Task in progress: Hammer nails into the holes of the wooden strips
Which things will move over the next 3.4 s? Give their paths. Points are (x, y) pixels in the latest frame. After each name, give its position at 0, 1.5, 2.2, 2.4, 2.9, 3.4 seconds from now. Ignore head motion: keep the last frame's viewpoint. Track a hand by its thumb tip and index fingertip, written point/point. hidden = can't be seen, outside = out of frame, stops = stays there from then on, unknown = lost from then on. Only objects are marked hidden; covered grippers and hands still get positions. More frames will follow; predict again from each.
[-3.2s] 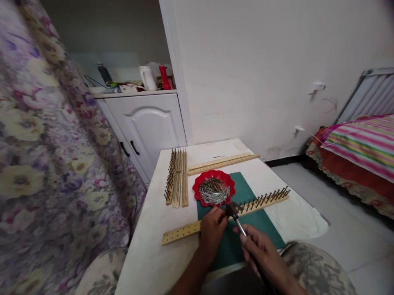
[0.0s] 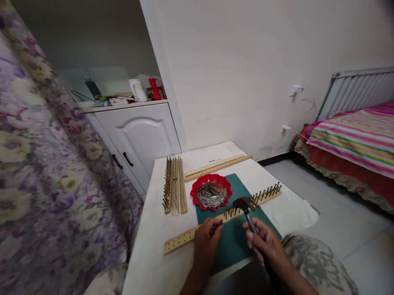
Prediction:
claw hammer: (252, 227) (232, 229) (255, 225) (257, 225) (255, 224) (253, 221)
wooden strip with holes, partly filled with nails: (227, 218) (227, 218) (227, 218) (228, 215) (230, 214) (231, 211)
left hand: (223, 227)/(224, 229) (218, 217)/(220, 220) (212, 229)/(213, 221) (213, 226)/(215, 219) (211, 218)/(212, 214) (209, 186)/(210, 186)
right hand: (246, 231)/(245, 229) (229, 226)/(225, 229) (253, 223)/(247, 223) (255, 223)/(249, 222) (253, 224)/(247, 225) (252, 223)/(247, 226)

